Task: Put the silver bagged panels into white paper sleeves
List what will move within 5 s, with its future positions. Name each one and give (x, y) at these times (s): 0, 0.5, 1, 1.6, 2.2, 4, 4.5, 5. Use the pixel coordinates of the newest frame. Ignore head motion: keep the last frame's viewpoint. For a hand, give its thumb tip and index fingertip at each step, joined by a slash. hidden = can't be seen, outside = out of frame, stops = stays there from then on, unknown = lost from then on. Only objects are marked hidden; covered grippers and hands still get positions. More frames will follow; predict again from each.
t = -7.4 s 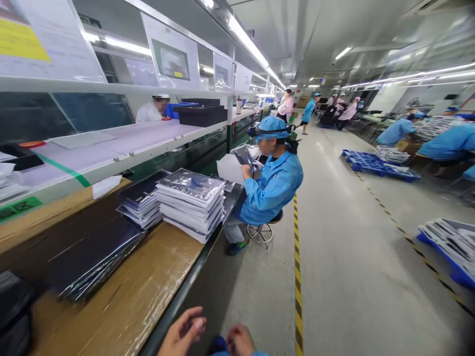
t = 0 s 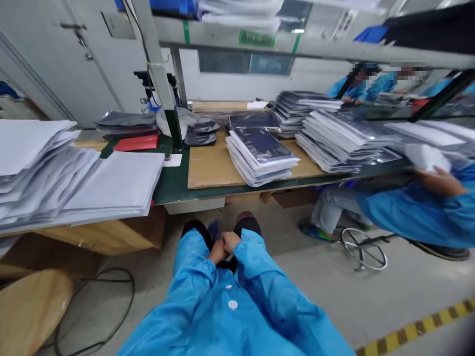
silver bagged panel: (263, 146) (263, 146) (263, 146) (265, 145) (262, 137) (219, 221) (223, 233) (226, 235)
left hand: (234, 248)/(231, 244) (233, 237)/(236, 235) (257, 174)/(257, 179) (261, 162)/(257, 170) (258, 158)/(257, 169) (174, 167)/(172, 161) (194, 184)/(189, 174) (183, 189)/(187, 187)
right hand: (218, 232)/(220, 228) (299, 153)/(299, 160) (283, 150)/(294, 153) (291, 142)/(295, 146) (290, 135)/(292, 141) (241, 263)/(231, 235) (244, 258)/(238, 239) (247, 257)/(240, 244)

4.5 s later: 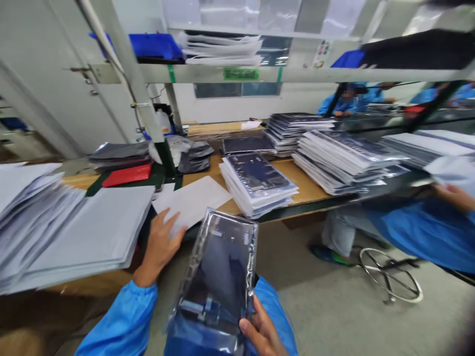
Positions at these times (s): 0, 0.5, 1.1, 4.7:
silver bagged panel: (217, 282) (218, 285) (215, 294) (172, 210)
white paper sleeve: (191, 203) (189, 202) (188, 206) (125, 182)
left hand: (182, 224)/(177, 212) (168, 232)/(173, 228) (173, 233)/(176, 233) (146, 223)/(144, 215)
right hand: (242, 323)/(234, 288) (245, 323)/(238, 294) (243, 332)/(238, 300) (222, 216)/(228, 202)

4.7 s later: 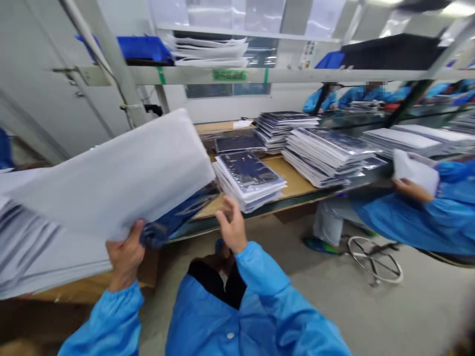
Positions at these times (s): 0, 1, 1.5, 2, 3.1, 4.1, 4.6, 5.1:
silver bagged panel: (167, 210) (180, 212) (171, 224) (177, 219) (191, 209) (190, 215) (189, 218) (201, 240)
white paper sleeve: (119, 183) (185, 189) (155, 195) (166, 187) (188, 182) (194, 203) (185, 203) (193, 225)
left hand: (142, 222)/(140, 215) (146, 213)/(143, 218) unknown
right hand: (216, 211)/(222, 198) (218, 194)/(217, 191) (216, 188)/(216, 188) (218, 188)/(218, 186) (219, 186)/(222, 184) (217, 199)/(216, 197) (219, 199)/(219, 200) (206, 241)/(208, 242)

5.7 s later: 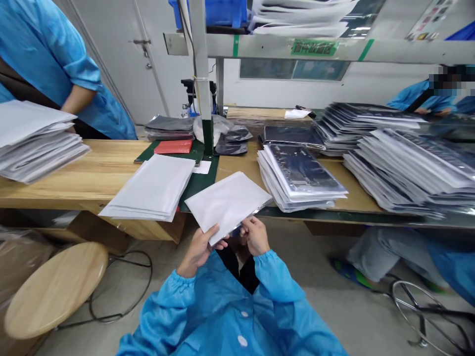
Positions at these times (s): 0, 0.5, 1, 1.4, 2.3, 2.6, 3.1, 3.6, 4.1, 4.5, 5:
white paper sleeve: (228, 204) (229, 207) (239, 237) (232, 266) (237, 263) (238, 265) (239, 265) (241, 253) (241, 238) (236, 215) (207, 198)
left hand: (221, 224)/(222, 226) (217, 224)/(216, 223) (190, 244)/(208, 231) (216, 225)/(218, 228) (220, 230)/(219, 230) (223, 235)/(220, 230) (220, 226)/(222, 227) (226, 246)/(225, 243) (221, 227)/(220, 219) (213, 229)/(216, 227) (201, 220)/(198, 215)
right hand: (238, 217)/(245, 225) (241, 214)/(244, 216) (265, 218)/(265, 212) (254, 241)/(255, 242) (264, 259)/(262, 260) (263, 258)/(262, 261) (268, 262)/(264, 265) (269, 259)/(258, 254) (264, 254)/(260, 254) (253, 246)/(248, 245) (256, 249)/(249, 242)

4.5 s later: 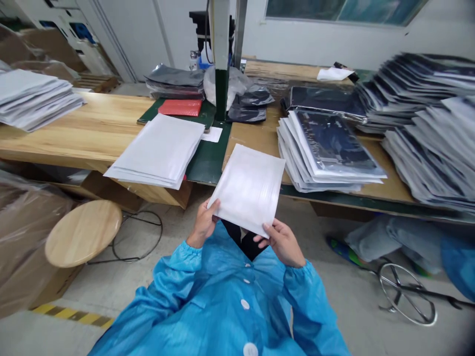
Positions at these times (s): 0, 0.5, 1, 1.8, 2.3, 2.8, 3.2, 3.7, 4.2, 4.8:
white paper sleeve: (249, 189) (217, 168) (147, 144) stops
silver bagged panel: (336, 144) (336, 144) (336, 144) (336, 144) (340, 137) (423, 130) (347, 182) (315, 211) (261, 234) (261, 231)
white paper sleeve: hidden hidden hidden hidden (317, 160) (285, 123) (256, 103) (243, 123) (247, 138) (243, 135)
left hand: (220, 201)/(223, 199) (208, 191)/(205, 186) (141, 179)/(146, 190) (308, 178)/(306, 177) (322, 167)/(310, 172) (248, 126)/(245, 125) (219, 108)/(226, 108) (190, 115)/(192, 106) (221, 145)/(218, 134) (231, 159)/(232, 161)
right hand: (262, 221)/(256, 219) (265, 224)/(256, 217) (279, 223)/(273, 222) (363, 161)/(379, 168) (378, 145)/(383, 148) (422, 181)/(415, 180) (347, 237)/(338, 222) (319, 259)/(311, 244) (277, 273)/(276, 255) (273, 270)/(276, 252)

